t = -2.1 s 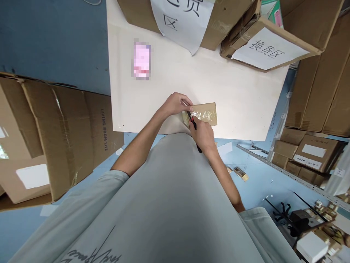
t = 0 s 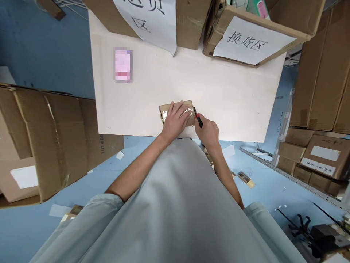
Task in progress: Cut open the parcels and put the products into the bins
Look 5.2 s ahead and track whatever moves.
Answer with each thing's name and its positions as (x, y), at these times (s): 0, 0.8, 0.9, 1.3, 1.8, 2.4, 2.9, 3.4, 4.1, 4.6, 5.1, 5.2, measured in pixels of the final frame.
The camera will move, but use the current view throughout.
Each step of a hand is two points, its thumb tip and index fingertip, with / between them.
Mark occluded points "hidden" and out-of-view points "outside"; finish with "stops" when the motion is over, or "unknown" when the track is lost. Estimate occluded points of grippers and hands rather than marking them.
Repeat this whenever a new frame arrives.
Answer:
small cardboard parcel: (177, 114) (176, 114) (176, 113) (177, 115) (177, 115) (178, 116) (177, 115) (172, 116) (158, 123) (174, 122) stops
red and black utility knife: (199, 119) (196, 119) (195, 119) (195, 126) (195, 121) (197, 130) (195, 123) (198, 130) (186, 128) (180, 125) (165, 124) (165, 124)
left hand: (189, 116)/(192, 113) (187, 117)/(192, 113) (188, 116)/(192, 113) (188, 118)/(192, 114) (188, 117)/(192, 114) (189, 119)/(192, 116) (188, 118)/(193, 115) (182, 119)/(186, 114) (141, 128)/(134, 117) (158, 126)/(158, 118) stops
right hand: (198, 120)/(195, 120) (195, 120)/(196, 118) (194, 119)/(196, 117) (197, 128)/(197, 126) (195, 121)/(196, 117) (197, 132)/(198, 128) (195, 124)/(197, 119) (197, 131)/(197, 127) (181, 117)/(184, 124) (178, 125)/(178, 121) (168, 126)/(167, 123) (170, 125)/(167, 123)

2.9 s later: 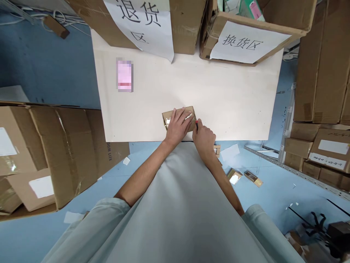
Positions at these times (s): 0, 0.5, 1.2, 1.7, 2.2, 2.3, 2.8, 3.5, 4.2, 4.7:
small cardboard parcel: (179, 119) (175, 121) (162, 128) (176, 126) (175, 124) (176, 125) (177, 125) (180, 125) (174, 124) (169, 125)
red and black utility knife: (197, 126) (200, 133) (188, 132) (183, 129) (168, 129) (168, 129) (178, 127) (208, 123) (203, 122) (197, 123)
left hand: (190, 121)/(194, 118) (184, 123)/(188, 118) (146, 135)/(138, 125) (161, 131)/(161, 123) (161, 130)/(162, 123) (161, 130)/(162, 123) (161, 130)/(161, 122) (162, 129)/(161, 122) (157, 128)/(153, 122) (147, 129)/(145, 123)
right hand: (197, 127)/(198, 122) (199, 133)/(199, 129) (183, 121)/(187, 127) (180, 129)/(181, 125) (171, 130)/(170, 128) (173, 130)/(170, 128) (178, 129)/(176, 127) (208, 124)/(205, 123) (203, 120)/(198, 120) unknown

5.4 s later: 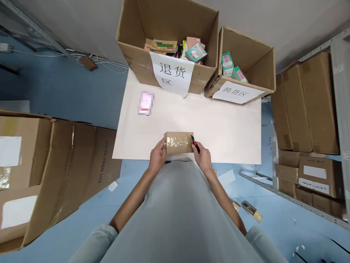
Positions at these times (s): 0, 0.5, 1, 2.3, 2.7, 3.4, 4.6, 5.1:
red and black utility knife: (195, 145) (187, 146) (161, 145) (193, 154) (205, 150) (200, 144) (209, 150) (217, 153)
left hand: (164, 146)/(168, 137) (169, 133)/(171, 129) (172, 135)/(175, 134) (175, 137)/(179, 135) (194, 143)/(197, 143) (193, 144)/(195, 144) (193, 147)/(193, 145) (192, 151)/(194, 149)
right hand: (193, 145)/(191, 146) (193, 147)/(194, 146) (174, 148)/(175, 147) (194, 156)/(194, 154) (201, 151)/(199, 150) (197, 146)/(197, 144) (197, 153)/(198, 147) (199, 159)/(198, 155)

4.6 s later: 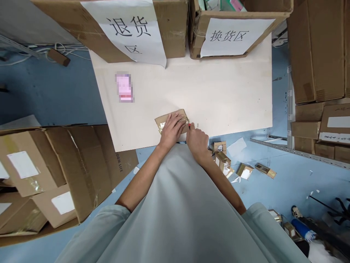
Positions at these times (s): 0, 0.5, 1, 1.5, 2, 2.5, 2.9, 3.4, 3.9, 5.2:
small cardboard parcel: (172, 123) (174, 125) (176, 125) (170, 123) (159, 126) (161, 124) (182, 119) stops
red and black utility knife: (190, 128) (197, 130) (209, 123) (218, 117) (215, 117) stops
left hand: (184, 125)/(186, 123) (186, 130)/(188, 127) (187, 130)/(188, 127) (178, 126)/(178, 118) (148, 134)/(148, 124) (138, 134)/(138, 128) (162, 126)/(167, 130) (173, 136)/(163, 118) (174, 133)/(180, 122) (181, 125)/(184, 113)
right hand: (190, 131)/(192, 124) (195, 137)/(194, 132) unknown

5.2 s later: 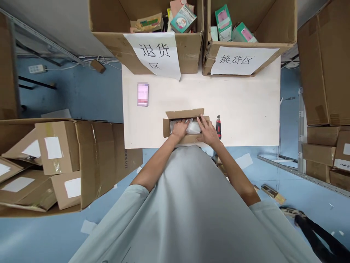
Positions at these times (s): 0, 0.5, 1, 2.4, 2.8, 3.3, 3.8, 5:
green and pink product box: hidden hidden hidden (222, 115) (221, 116) (204, 101) (194, 90) (193, 85)
left hand: (186, 132)/(190, 122) (182, 129)/(187, 123) (185, 129)/(190, 123) (183, 132)/(184, 122) (191, 131)/(198, 103) (184, 124)/(196, 110) (191, 116)/(179, 99) (190, 110)/(177, 98)
right hand: (198, 138)/(196, 117) (197, 138)/(197, 116) (197, 139)/(196, 118) (224, 126)/(233, 107) (230, 115)/(236, 98) (221, 77)/(215, 72) (184, 103)/(198, 81) (187, 101)/(204, 81)

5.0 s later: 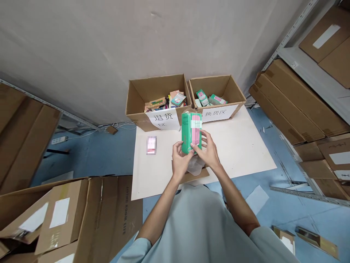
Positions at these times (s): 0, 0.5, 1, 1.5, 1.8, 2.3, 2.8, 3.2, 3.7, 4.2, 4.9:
small cardboard parcel: (192, 168) (192, 168) (192, 168) (192, 168) (192, 168) (192, 168) (192, 168) (192, 168) (192, 168) (191, 167) (225, 187)
green and pink product box: (191, 132) (197, 137) (196, 138) (201, 134) (204, 137) (204, 127) (214, 86) (218, 99) stops
translucent air cushion packing: (196, 165) (196, 165) (196, 165) (196, 165) (196, 165) (196, 165) (196, 165) (196, 165) (196, 165) (192, 164) (226, 184)
left hand: (194, 149)/(183, 143) (192, 151)/(187, 147) (198, 151)/(192, 145) (206, 152)/(197, 141) (207, 146)/(201, 145) (213, 128)/(204, 127) (219, 94)/(215, 91) (184, 137)/(180, 136) (168, 170)/(171, 170) (177, 168)/(178, 167) (212, 176)/(212, 171)
right hand: (191, 144)/(199, 130) (199, 142)/(204, 135) (202, 142)/(205, 135) (204, 138)/(210, 124) (212, 136)/(214, 129) (216, 131)/(215, 123) (222, 92)/(222, 91) (215, 134)/(213, 135) (205, 161)/(203, 160) (202, 164)/(204, 162) (240, 202)/(242, 198)

